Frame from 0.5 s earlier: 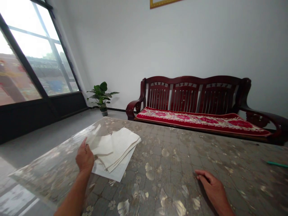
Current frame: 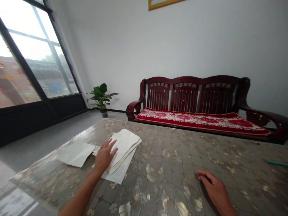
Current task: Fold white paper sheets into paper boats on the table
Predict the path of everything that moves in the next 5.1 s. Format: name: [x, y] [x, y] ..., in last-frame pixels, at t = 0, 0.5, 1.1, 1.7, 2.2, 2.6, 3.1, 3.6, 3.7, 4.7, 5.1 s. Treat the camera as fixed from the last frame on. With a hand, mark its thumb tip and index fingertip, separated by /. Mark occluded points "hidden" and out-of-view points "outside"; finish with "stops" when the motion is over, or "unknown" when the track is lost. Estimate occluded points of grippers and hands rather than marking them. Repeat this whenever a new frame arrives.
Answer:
stack of white paper sheets: [121, 151] [119, 150] [119, 151] [120, 151] [121, 153] [129, 151] [142, 151] [144, 149] [144, 149] [137, 148] [137, 148]
left hand: [115, 149]/[114, 141] [124, 149]/[124, 146] [127, 142]/[125, 143] [125, 138]/[121, 134] [117, 146]/[109, 143] [123, 149]/[114, 140] [136, 147]/[130, 138] [135, 147]/[129, 140] [135, 147]/[129, 141] [128, 146]/[126, 141] [136, 154]/[137, 147]
right hand: [201, 176]/[197, 173] [201, 176]/[196, 174] [201, 176]/[196, 174] [201, 177]/[196, 174] [200, 177]/[196, 174] [200, 177]/[196, 175] [200, 176]/[195, 174] [199, 176]/[193, 175] [199, 176]/[192, 175] [188, 169]/[182, 168] [186, 165]/[181, 164]

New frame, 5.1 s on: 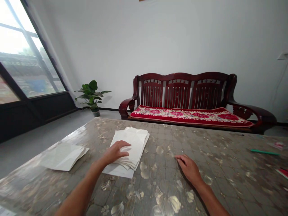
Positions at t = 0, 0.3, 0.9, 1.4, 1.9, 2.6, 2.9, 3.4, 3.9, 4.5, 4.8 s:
single white paper sheet: hidden [129, 144] [147, 142] [175, 157] [173, 154] stops
left hand: [129, 153]/[130, 146] [131, 161]/[133, 155] [142, 157]/[145, 159] [157, 160]/[160, 164] [156, 158]/[161, 159] [155, 156]/[158, 156] [154, 151]/[153, 156] [154, 150]/[151, 153] [153, 151]/[152, 143] [157, 152]/[159, 154] [162, 152]/[164, 150]
right hand: [179, 159]/[175, 159] [179, 160]/[174, 159] [188, 158]/[187, 149] [198, 167]/[186, 152] [192, 172]/[184, 156] [191, 163]/[187, 163] [191, 159]/[191, 164] [192, 158]/[194, 162] [193, 158]/[194, 160] [193, 159]/[188, 153] [192, 159]/[187, 156]

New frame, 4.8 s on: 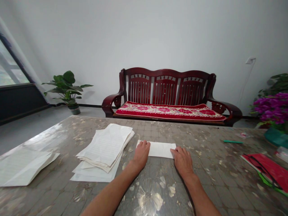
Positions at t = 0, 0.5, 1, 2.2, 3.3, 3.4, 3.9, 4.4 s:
left hand: [148, 149]/[149, 147] [156, 154]/[159, 147] [157, 154]/[159, 145] [143, 148]/[143, 140] [153, 152]/[152, 142] [150, 151]/[149, 141] [144, 145]/[147, 140] [148, 149]/[154, 145]
right hand: [176, 154]/[171, 151] [174, 154]/[171, 152] [171, 150]/[170, 147] [171, 151]/[173, 143] [162, 154]/[163, 144] [165, 154]/[166, 144] [173, 151]/[173, 143] [169, 151]/[169, 155]

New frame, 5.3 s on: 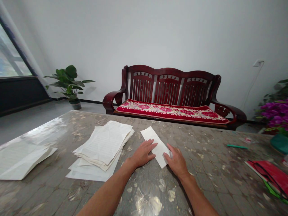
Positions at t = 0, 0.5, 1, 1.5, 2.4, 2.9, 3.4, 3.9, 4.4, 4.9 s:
single white paper sheet: [156, 146] [157, 142] [159, 147] [162, 151] [162, 141] [160, 144] stops
left hand: [154, 156]/[157, 145] [154, 151]/[158, 141] [146, 149]/[151, 149] [151, 152]/[152, 150] [148, 145]/[145, 150] [148, 147]/[146, 136] [147, 148]/[149, 143] [146, 149]/[149, 144] [147, 147]/[149, 144] [146, 148]/[153, 143]
right hand: [166, 153]/[167, 144] [162, 160]/[155, 148] [180, 153]/[174, 140] [173, 154]/[170, 150] [173, 148]/[173, 152] [173, 148]/[175, 141] [173, 150]/[170, 146] stops

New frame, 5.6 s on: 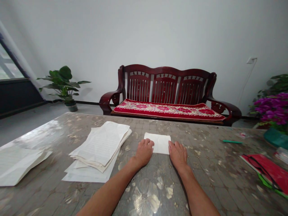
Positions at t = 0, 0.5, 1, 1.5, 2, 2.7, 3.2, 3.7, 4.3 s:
left hand: [151, 148]/[153, 145] [163, 148]/[161, 141] [164, 150]/[161, 140] [159, 149]/[160, 140] [153, 145]/[151, 137] [150, 145]/[149, 137] [149, 145]/[149, 137] [150, 144]/[149, 136] [147, 139]/[148, 136]
right hand: [171, 147]/[170, 143] [170, 146]/[169, 142] [167, 144]/[164, 138] [160, 146]/[161, 138] [162, 150]/[165, 141] [169, 152]/[171, 142] [151, 145]/[153, 137] [166, 146]/[167, 137] [164, 152]/[161, 146]

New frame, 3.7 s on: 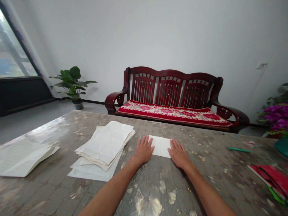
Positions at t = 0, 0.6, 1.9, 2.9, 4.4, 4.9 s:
left hand: [153, 147]/[152, 139] [150, 141]/[152, 138] [152, 154]/[153, 154] [153, 151]/[152, 153] [154, 150]/[151, 150] [154, 151]/[151, 150]
right hand: [169, 149]/[171, 141] [167, 156]/[164, 149] [164, 154]/[164, 158] [165, 149]/[167, 154] [165, 149]/[167, 151] [165, 149]/[167, 150]

